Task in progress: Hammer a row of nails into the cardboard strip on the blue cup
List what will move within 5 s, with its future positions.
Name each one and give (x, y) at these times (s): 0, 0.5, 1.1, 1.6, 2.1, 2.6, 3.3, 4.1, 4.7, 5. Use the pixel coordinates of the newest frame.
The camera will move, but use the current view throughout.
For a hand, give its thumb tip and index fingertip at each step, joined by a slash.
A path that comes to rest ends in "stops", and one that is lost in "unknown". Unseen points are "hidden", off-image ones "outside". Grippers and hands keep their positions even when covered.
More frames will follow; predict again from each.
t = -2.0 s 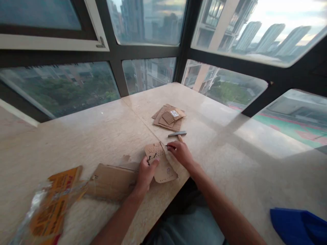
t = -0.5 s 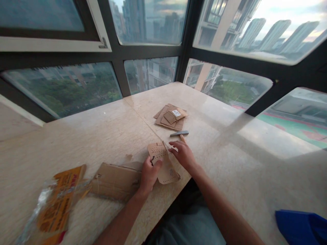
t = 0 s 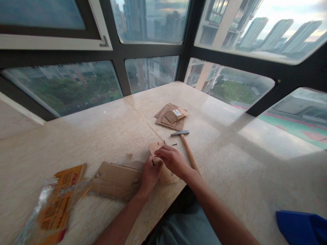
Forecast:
perforated cardboard strip: (163, 164) (164, 159) (171, 165) (189, 178) (294, 236) outside outside outside outside outside
blue plastic cup: (305, 229) (305, 229) (305, 229) (305, 229) (305, 229) (305, 229) (305, 229) (305, 229) (279, 217) (301, 228)
small dark nail: (154, 161) (173, 149) hidden hidden hidden hidden hidden hidden hidden hidden
left hand: (162, 159)/(160, 159) (164, 157)/(160, 157) (170, 165)/(167, 160) (184, 174)/(180, 175) (286, 226)/(261, 220) outside/(307, 244) outside/(318, 211) outside/(319, 218) outside/(320, 212) outside/(324, 213)
right hand: (157, 154)/(153, 157) (173, 149)/(170, 149) (175, 160)/(174, 155) (197, 173)/(194, 167) (312, 226)/(294, 213) outside outside outside/(324, 222) outside outside

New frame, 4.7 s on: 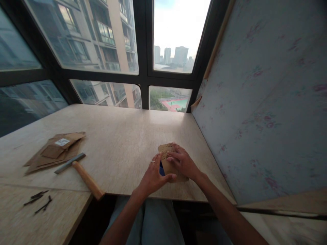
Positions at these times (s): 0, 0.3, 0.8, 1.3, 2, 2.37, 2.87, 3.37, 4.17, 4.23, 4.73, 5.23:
blue plastic cup: (163, 169) (170, 165) (170, 164) (167, 165) (167, 164) (168, 162) (167, 162) (169, 165) stops
small dark nail: hidden hidden hidden hidden hidden hidden hidden hidden (40, 212) (40, 212) (39, 211) (8, 221)
left hand: (174, 175)/(162, 153) (175, 188)/(161, 153) (171, 176)/(160, 152) (171, 175)/(161, 154) (167, 171)/(160, 152) (164, 170)/(158, 150) (164, 170)/(158, 149) (152, 176)/(147, 155) (27, 224)/(28, 219) (35, 219)/(37, 215) (35, 215)/(40, 213) (9, 220)/(25, 215)
right hand: (169, 159)/(166, 153) (176, 166)/(178, 152) (175, 165)/(175, 153) (168, 159)/(167, 153) (169, 159)/(167, 155) (169, 162)/(170, 149) (168, 163)/(170, 151) (178, 156)/(178, 147) unknown

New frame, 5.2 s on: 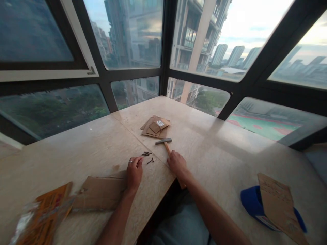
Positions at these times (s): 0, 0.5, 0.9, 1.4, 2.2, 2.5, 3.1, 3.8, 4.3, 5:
perforated cardboard strip: (278, 206) (278, 206) (278, 206) (278, 206) (272, 204) (272, 204) (275, 205) (271, 203) (271, 203) (274, 205)
wooden-handled hammer: (171, 158) (212, 175) outside outside (315, 238) (314, 238) outside (313, 238) stops
small dark nail: (140, 158) hidden hidden hidden (291, 195) (291, 196) (292, 198) (292, 198) (294, 199) (298, 199)
left hand: (142, 158)/(144, 159) (146, 159)/(145, 161) (228, 176)/(219, 172) (276, 193)/(264, 183) (292, 197)/(297, 192) (291, 198)/(300, 195) (291, 200)/(294, 193) (290, 197)/(297, 198) (294, 201)/(299, 201) (295, 198)/(300, 200)
right hand: (170, 158)/(169, 157) (215, 178)/(202, 171) outside (306, 221)/(309, 224) (294, 221)/(292, 219) (293, 221)/(291, 219) outside/(307, 224) (292, 222)/(291, 218) (295, 223)/(292, 220) (297, 223)/(293, 219)

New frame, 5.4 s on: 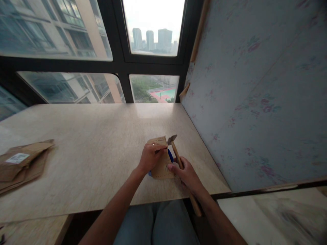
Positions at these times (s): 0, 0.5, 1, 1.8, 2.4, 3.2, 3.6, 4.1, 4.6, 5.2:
wooden-handled hammer: (180, 164) (199, 159) (188, 162) (189, 160) (196, 165) (191, 168) (195, 170) (189, 166) (190, 167) (181, 151)
left hand: (165, 149)/(170, 149) (166, 151)/(167, 144) (166, 150)/(167, 143) (166, 151)/(166, 142) (160, 151)/(161, 137) (170, 174)/(163, 149) (171, 179)/(163, 148) stops
right hand: (170, 164)/(173, 160) (194, 158)/(189, 161) (187, 162)/(190, 171) (185, 162)/(189, 171) (192, 164)/(190, 170) (180, 170)/(181, 166) (187, 174)/(187, 171) (183, 168)/(182, 171) (184, 169)/(184, 173) (172, 149)/(173, 152)

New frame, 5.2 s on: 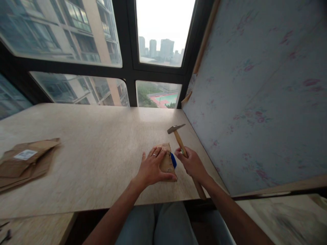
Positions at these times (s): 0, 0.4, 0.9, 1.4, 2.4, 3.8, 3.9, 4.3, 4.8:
wooden-handled hammer: (185, 154) (178, 153) (177, 154) (176, 154) (188, 161) (177, 150) (177, 150) (176, 150) (174, 151)
right hand: (176, 152)/(177, 154) (170, 153)/(172, 157) (170, 154)/(172, 157) (169, 155)/(172, 156) (177, 160)/(178, 159) (170, 151)/(173, 154) (170, 152)/(173, 156) (169, 152)/(171, 155) (171, 155)/(168, 155)

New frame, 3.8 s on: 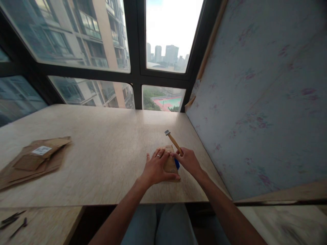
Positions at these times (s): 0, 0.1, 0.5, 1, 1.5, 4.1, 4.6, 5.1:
wooden-handled hammer: (180, 152) (180, 152) (179, 152) (177, 152) (179, 152) hidden hidden (205, 199)
small dark nail: (18, 229) (18, 229) (18, 229) (18, 229) (18, 229) (119, 174) (171, 152) (174, 154)
left hand: (178, 179)/(171, 154) (178, 179)/(172, 154) (178, 179)/(171, 153) (178, 179)/(171, 153) (178, 179)/(171, 153) (118, 170)/(121, 169) (169, 153)/(172, 150) (171, 155)/(174, 152)

